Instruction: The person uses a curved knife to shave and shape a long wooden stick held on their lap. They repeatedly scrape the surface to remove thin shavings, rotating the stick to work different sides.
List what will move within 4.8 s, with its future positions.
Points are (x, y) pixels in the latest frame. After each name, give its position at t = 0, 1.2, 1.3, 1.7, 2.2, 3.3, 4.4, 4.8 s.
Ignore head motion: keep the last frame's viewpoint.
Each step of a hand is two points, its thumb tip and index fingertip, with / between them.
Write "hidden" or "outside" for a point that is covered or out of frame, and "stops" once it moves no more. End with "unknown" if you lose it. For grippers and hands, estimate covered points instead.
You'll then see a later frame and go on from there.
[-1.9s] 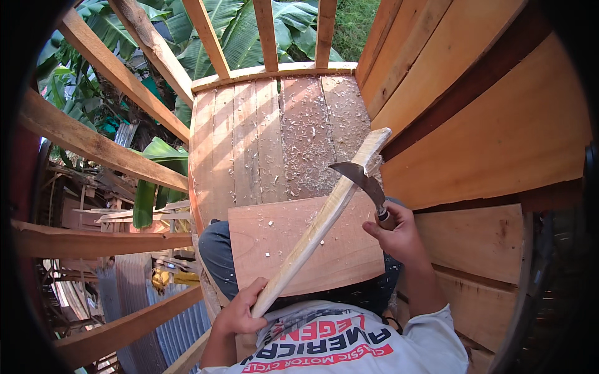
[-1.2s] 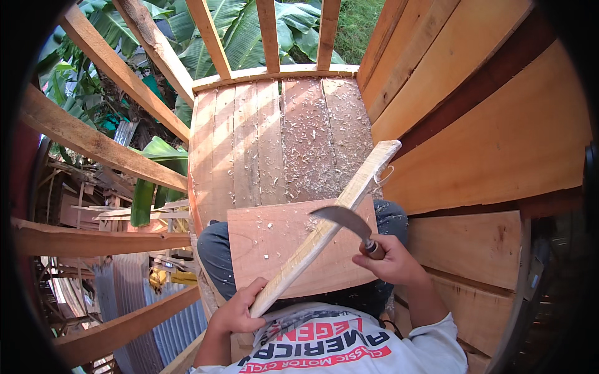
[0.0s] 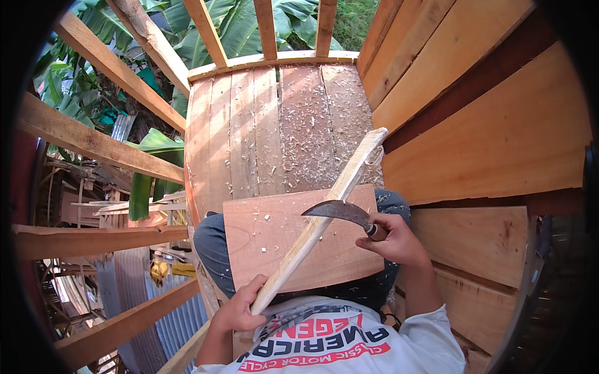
long pale wooden stick: (319, 223) (324, 231) (318, 232) (316, 230) (324, 230) (318, 232) (297, 269) (301, 268)
curved knife with wooden handle: (352, 213) (372, 192) (341, 231) (368, 192) (358, 218) (405, 185) (332, 230) (329, 228)
left hand: (266, 317)/(272, 288) (263, 321)/(272, 291) (263, 322)/(272, 292) (260, 323)/(270, 292) (264, 322)/(273, 295) (264, 325)/(272, 297) (265, 346)/(271, 323) (277, 345)/(279, 323)
right hand: (353, 247)/(365, 242) (358, 243)/(365, 235) (355, 242)/(363, 236) (364, 226)/(376, 222) (366, 242)/(378, 242) (384, 227)/(392, 228) (345, 250)/(355, 247) (341, 243)/(360, 245)

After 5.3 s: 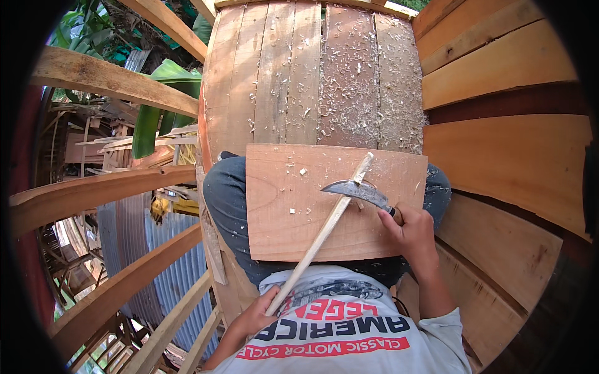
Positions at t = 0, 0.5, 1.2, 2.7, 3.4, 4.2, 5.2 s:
long pale wooden stick: (323, 235) (320, 240) (314, 246) (314, 244) (316, 243) (317, 241) (331, 230)
curved knife with wooden handle: (369, 194) (394, 169) (349, 217) (356, 210) (354, 211) (395, 192) (381, 187)
left hand: (285, 316)/(288, 293) (274, 318)/(291, 289) (268, 319)/(289, 296) (271, 317)/(290, 292) (271, 313)/(291, 290) (272, 316)/(291, 292) (283, 307)/(285, 294)
right hand: (379, 218)/(399, 227) (398, 192)/(418, 205) (363, 230)/(384, 235) (368, 221)/(391, 225) (369, 217)/(397, 223) (396, 205)/(416, 218) (383, 204)/(404, 213)

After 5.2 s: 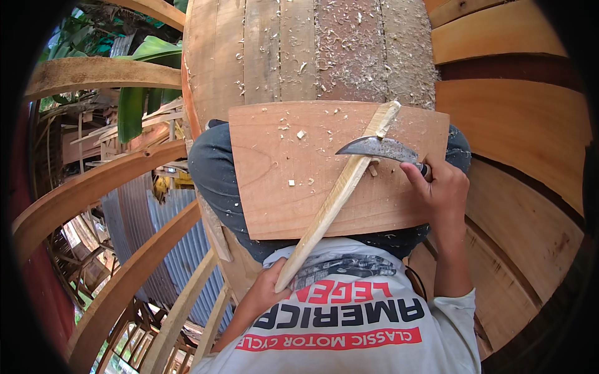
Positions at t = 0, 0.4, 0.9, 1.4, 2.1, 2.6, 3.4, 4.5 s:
curved knife with wooden handle: (393, 151) (362, 180) (359, 196) (391, 156) (390, 153) (391, 170) (398, 154) (382, 182)
left hand: (291, 286)/(291, 273) (289, 285)/(295, 269) (285, 287)/(299, 260) (287, 288)/(299, 263) (289, 287)/(300, 262) stops
right hand: (397, 170)/(420, 180) (379, 189)/(403, 193) (374, 243)/(372, 222) (400, 215)/(392, 192) (399, 200)/(399, 184) (407, 212)/(408, 195) (419, 194)/(410, 206) (402, 216)/(405, 231)

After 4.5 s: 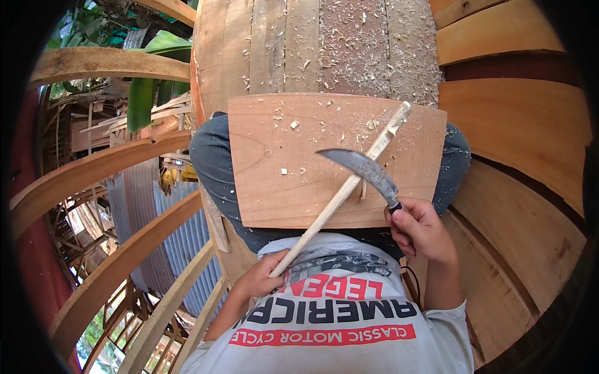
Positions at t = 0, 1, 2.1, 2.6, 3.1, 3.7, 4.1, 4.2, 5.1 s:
long pale wooden stick: (342, 194) (335, 189) (342, 186) (348, 186) (352, 187) (344, 184) (338, 179) (338, 179) (333, 181)
curved knife with wooden handle: (374, 175) (425, 157) (359, 175) (373, 160) (489, 132) (405, 136) (382, 150) (382, 149) (382, 144)
left hand: (282, 280)/(296, 257) (281, 280)/(296, 251) (285, 275)/(299, 252) (288, 275)/(298, 258) (288, 277)/(297, 261) (290, 272)/(301, 253) stops
right hand: (393, 210)/(396, 226) (428, 203)/(427, 218) (378, 210)/(375, 227) (388, 202)/(383, 218) (457, 169)/(452, 174) (413, 173)/(412, 168) (392, 180)/(402, 191) (392, 178)/(403, 189) (392, 161)/(418, 172)

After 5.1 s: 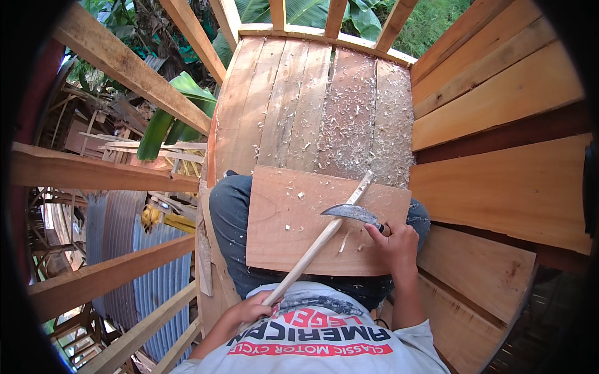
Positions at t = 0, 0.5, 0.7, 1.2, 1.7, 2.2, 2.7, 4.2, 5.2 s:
long pale wooden stick: (318, 243) (321, 244) (315, 249) (319, 250) (325, 246) (337, 249) (329, 249) (312, 247) (315, 243)
curved knife with wooden handle: (360, 214) (360, 218) (350, 221) (373, 206) (387, 196) (401, 213) (348, 228) (364, 214) (367, 211)
left hand: (273, 314)/(280, 306) (271, 313)/(280, 304) (273, 312)/(281, 304) (277, 313)/(285, 304) (277, 315)/(286, 306) (278, 313)/(292, 300) (275, 315)/(278, 307) (270, 316)/(280, 300) (271, 316)/(277, 306)
right hand: (367, 227)/(387, 236) (364, 231)/(384, 242) (356, 234)/(378, 242) (375, 219)/(396, 231) (388, 206)/(407, 219) (405, 226)/(420, 246) (362, 245)/(376, 244) (378, 247)/(373, 235) (373, 243)/(374, 237)

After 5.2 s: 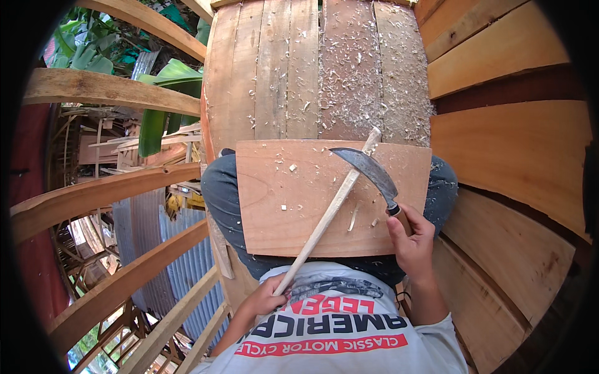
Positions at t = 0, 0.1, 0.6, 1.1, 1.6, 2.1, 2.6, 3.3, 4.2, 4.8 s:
long pale wooden stick: (328, 215) (328, 213) (330, 211) (328, 217) (325, 216) (328, 215) (325, 219) (318, 218) (347, 222) (431, 126)
curved knife with wooden handle: (380, 178) (397, 176) (382, 172) (352, 211) (469, 151) (350, 205) (454, 150) (380, 178) (463, 195) (377, 217)
left hand: (286, 299)/(293, 287) (286, 300)/(292, 289) (288, 300)/(292, 290) (287, 300)/(291, 290) (285, 302)/(290, 291) (287, 299)/(289, 291) (286, 300)/(289, 290) (280, 295)/(290, 281) (281, 302)/(282, 292) (365, 250)/(361, 237)
right hand: (389, 218)/(390, 210) (398, 212)/(409, 200) (390, 211)/(391, 202) (382, 231)/(382, 230) (431, 187)/(434, 184) (379, 221)/(381, 220) (426, 189)/(417, 194) (396, 212)/(394, 212) (434, 214)/(433, 212) (376, 233)/(392, 232)

